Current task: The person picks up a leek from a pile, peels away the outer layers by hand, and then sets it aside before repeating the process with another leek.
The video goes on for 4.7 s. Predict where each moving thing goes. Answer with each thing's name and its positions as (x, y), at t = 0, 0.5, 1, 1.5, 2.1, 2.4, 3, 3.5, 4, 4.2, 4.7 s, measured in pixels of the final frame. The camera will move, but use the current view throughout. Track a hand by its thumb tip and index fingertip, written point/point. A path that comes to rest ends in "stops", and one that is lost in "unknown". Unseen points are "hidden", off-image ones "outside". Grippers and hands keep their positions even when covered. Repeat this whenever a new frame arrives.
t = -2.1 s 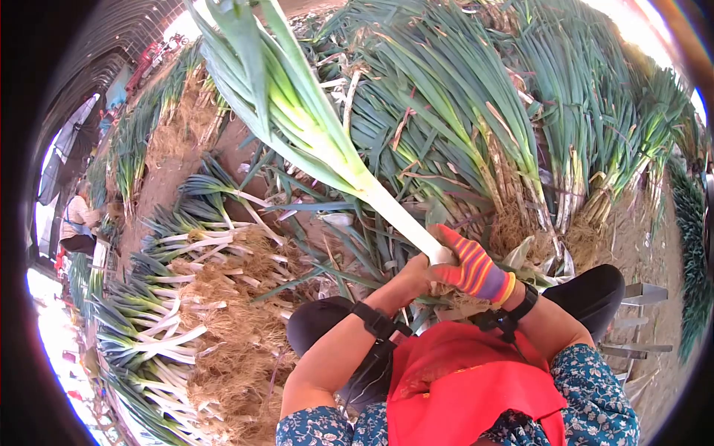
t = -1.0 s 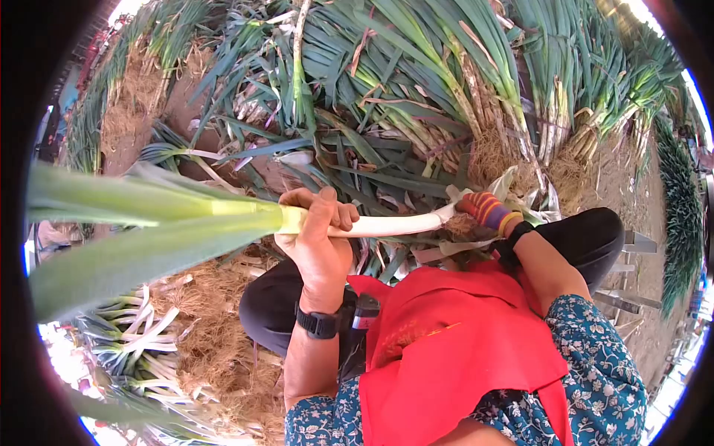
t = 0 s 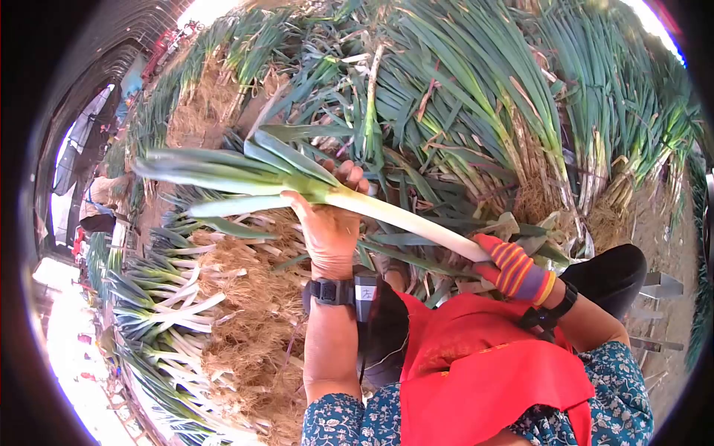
thick leek with bushy roots: (329, 194) (314, 210) (360, 208) (366, 192) (368, 182) (374, 178) (398, 183) (359, 193) (313, 194) (275, 220) (185, 266)
left hand: (284, 188)/(333, 163) (264, 209)/(312, 173) (340, 193)/(342, 170) (360, 173)/(355, 163) (350, 172)/(349, 167) (348, 168)/(349, 164) (371, 159)/(382, 152) (333, 174)/(337, 168) (376, 206)/(368, 204) (337, 221)/(328, 222) (244, 246)/(234, 245)
right hand: (476, 272)/(475, 241) (460, 281)/(460, 257) (382, 212)/(373, 190) (375, 202)/(373, 175) (510, 217)/(513, 189) (466, 204)/(467, 182) (470, 245)/(474, 241) (520, 250)/(513, 232) (460, 292)/(452, 272) (467, 283)/(463, 273) (484, 267)/(485, 253)

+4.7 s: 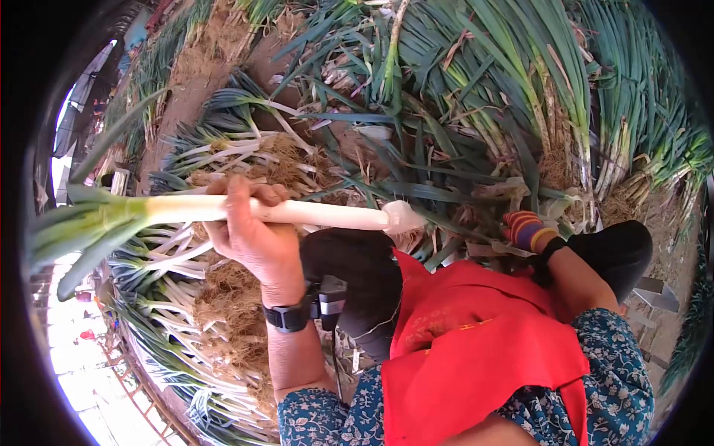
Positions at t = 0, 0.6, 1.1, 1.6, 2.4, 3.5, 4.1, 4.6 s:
thick leek with bushy roots: (167, 209) (159, 223) hidden hidden hidden hidden hidden hidden
slender leek with tapered stem: hidden hidden (501, 116) (516, 79) (435, 92) (425, 126) (367, 105) (404, 104)
left hand: (240, 181)/(228, 180) (219, 206)/(204, 196) (164, 182)/(165, 179) (497, 107)/(496, 107) (454, 134)/(450, 136) (425, 103)/(421, 100) (359, 92)/(345, 90) (395, 88)/(392, 95)
right hand: (499, 231)/(501, 217) (478, 229)/(479, 227) (515, 148)/(519, 141) (518, 128)/(518, 127) (468, 150)/(479, 129) (443, 134)/(435, 116) (556, 228)/(558, 213) (466, 122)/(457, 97)

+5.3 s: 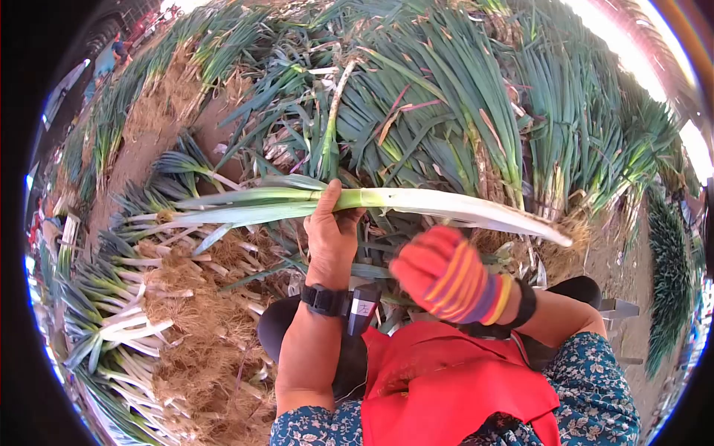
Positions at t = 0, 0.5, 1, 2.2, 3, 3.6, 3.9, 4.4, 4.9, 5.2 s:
slender leek with tapered stem: (351, 198) (352, 205) (353, 213) (360, 204) (370, 216) (372, 220) (350, 219) (353, 221) (359, 225) (340, 228)
left hand: (330, 184)/(333, 186) (325, 188)/(340, 188) (348, 201)/(346, 196) (363, 210)/(369, 197) (369, 206)/(379, 202) (365, 203)/(373, 193) (334, 195)/(349, 193) (337, 198)/(347, 199) (339, 203)/(354, 203) (312, 203)/(328, 202)
right hand: (419, 280)/(405, 259) (441, 239)/(447, 228) (438, 251)/(443, 246) (411, 261)/(418, 241) (385, 240)/(389, 222) (386, 241)/(400, 223) (431, 260)/(441, 256) (477, 248)/(482, 233) (393, 233)/(401, 228) (465, 237)/(473, 232)

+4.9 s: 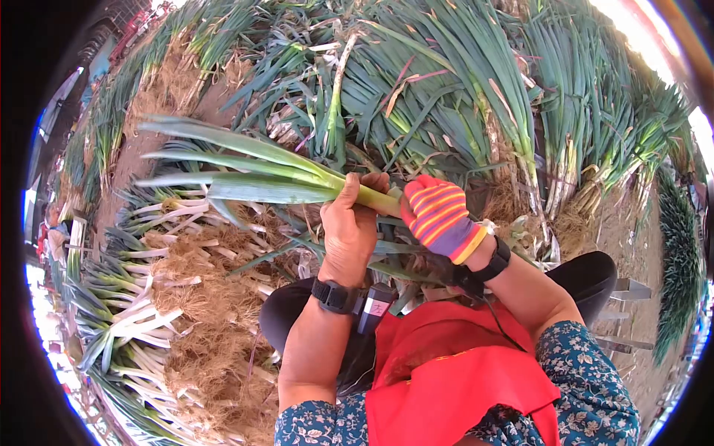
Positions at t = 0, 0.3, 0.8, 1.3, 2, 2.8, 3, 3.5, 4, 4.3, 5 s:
slender leek with tapered stem: (368, 197) (348, 200) (312, 199) (326, 218) (298, 223) (304, 185) (318, 180) (319, 183) (330, 203) (318, 190) (329, 187)
left hand: (346, 175)/(362, 174) (316, 175)/(334, 174) (283, 169)/(298, 176) (297, 187)/(309, 198) (261, 203)/(270, 207) (286, 186)/(289, 173) (305, 178)/(306, 170) (297, 178)/(298, 171) (310, 193)/(309, 182) (350, 195)/(356, 186) (366, 190)/(370, 182)
right hand: (405, 205)/(414, 200) (479, 210)/(487, 204) (467, 273)/(466, 236) (497, 231)/(500, 226) (479, 202)/(470, 194) (531, 222)/(532, 215) (537, 166)/(548, 138) (419, 205)/(419, 166) (416, 229)/(420, 216) (436, 246)/(443, 215) (411, 196)/(413, 189)

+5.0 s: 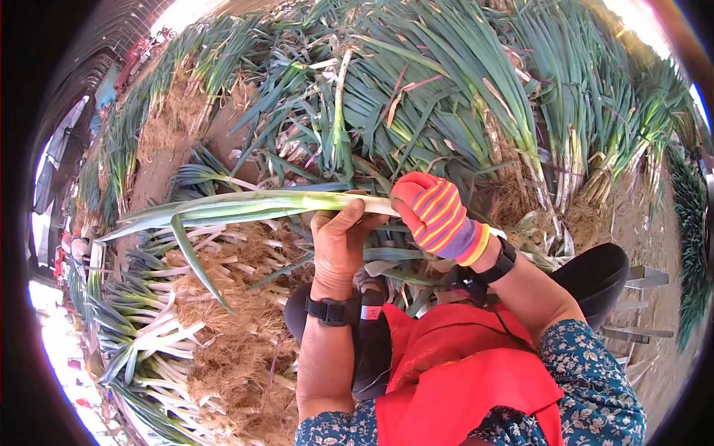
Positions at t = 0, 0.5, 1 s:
right hand: (399, 203)/(400, 196) (388, 211)/(390, 185) (389, 202)/(389, 185)

